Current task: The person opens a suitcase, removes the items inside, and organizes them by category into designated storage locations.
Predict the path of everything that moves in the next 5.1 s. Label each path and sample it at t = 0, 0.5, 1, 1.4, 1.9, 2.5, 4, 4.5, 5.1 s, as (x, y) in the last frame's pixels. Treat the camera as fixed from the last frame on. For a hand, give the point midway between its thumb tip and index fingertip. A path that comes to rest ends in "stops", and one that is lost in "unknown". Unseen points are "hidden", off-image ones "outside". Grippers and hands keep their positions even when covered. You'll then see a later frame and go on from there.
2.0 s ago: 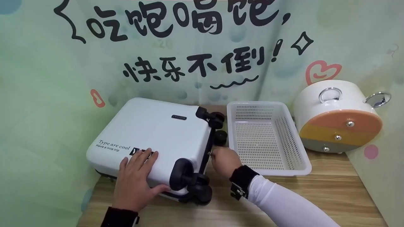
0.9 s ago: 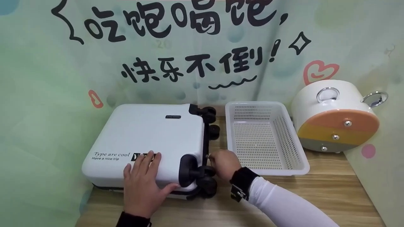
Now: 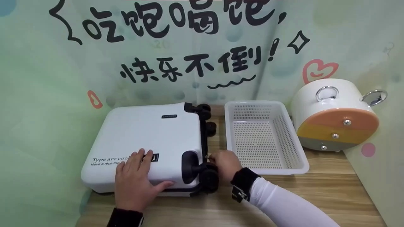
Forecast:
right hand: (215, 160) (216, 162) (217, 162) (217, 162) (218, 163) (216, 166) (210, 170) (205, 172) (200, 176)

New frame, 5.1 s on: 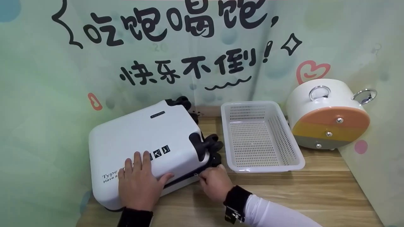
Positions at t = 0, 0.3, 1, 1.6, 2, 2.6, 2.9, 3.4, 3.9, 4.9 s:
left hand: (158, 158) (158, 159) (160, 158) (199, 142) (204, 141) (204, 141) (201, 148) (192, 162) (181, 171) (167, 152)
right hand: (198, 174) (196, 176) (210, 166) (244, 140) (244, 142) (246, 144) stops

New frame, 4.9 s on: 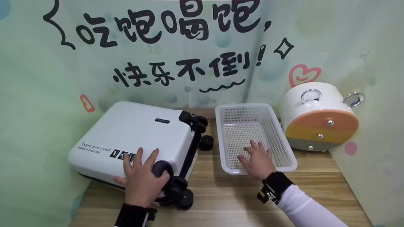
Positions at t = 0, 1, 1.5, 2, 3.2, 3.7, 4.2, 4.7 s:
white hard-shell suitcase: (137, 147) (143, 144) (144, 144) (143, 144) (144, 143) (147, 143) (149, 142) (152, 143)
left hand: (161, 155) (125, 160) (141, 162) (182, 144) (193, 139) (194, 146) (191, 157) (187, 164)

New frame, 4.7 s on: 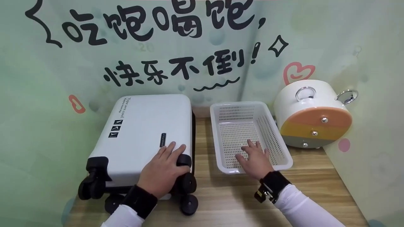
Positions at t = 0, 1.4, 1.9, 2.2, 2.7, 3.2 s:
white hard-shell suitcase: (145, 145) (144, 144) (145, 143) (147, 142) (142, 140) (134, 134)
left hand: (182, 165) (181, 160) (181, 156) (183, 154) (172, 150) (154, 138)

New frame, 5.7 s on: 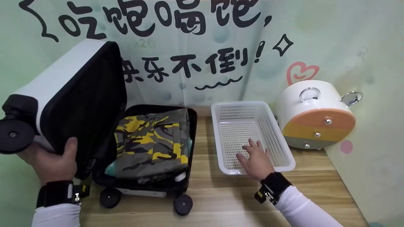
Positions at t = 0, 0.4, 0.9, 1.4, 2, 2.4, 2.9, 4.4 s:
white hard-shell suitcase: (110, 129) (107, 129) (104, 130) (102, 129) stops
left hand: (45, 127) (42, 146) (45, 156) (40, 158) (37, 161) (47, 158) (93, 139) (135, 152)

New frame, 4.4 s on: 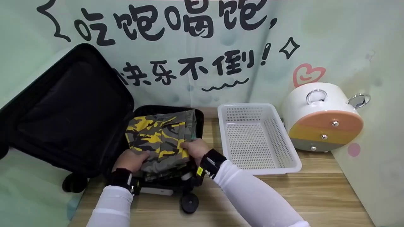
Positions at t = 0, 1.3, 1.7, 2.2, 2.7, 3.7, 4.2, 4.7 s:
folded yellow-gray camouflage garment: (162, 140) (162, 140) (163, 139) (168, 132) (198, 123) (253, 139) (249, 140) (247, 139)
left hand: (143, 151) (149, 143) (147, 138) (151, 129) (180, 120) (239, 145) (234, 153) (234, 145)
right hand: (180, 140) (181, 137) (180, 140) (186, 131) (216, 125) (270, 140) unknown

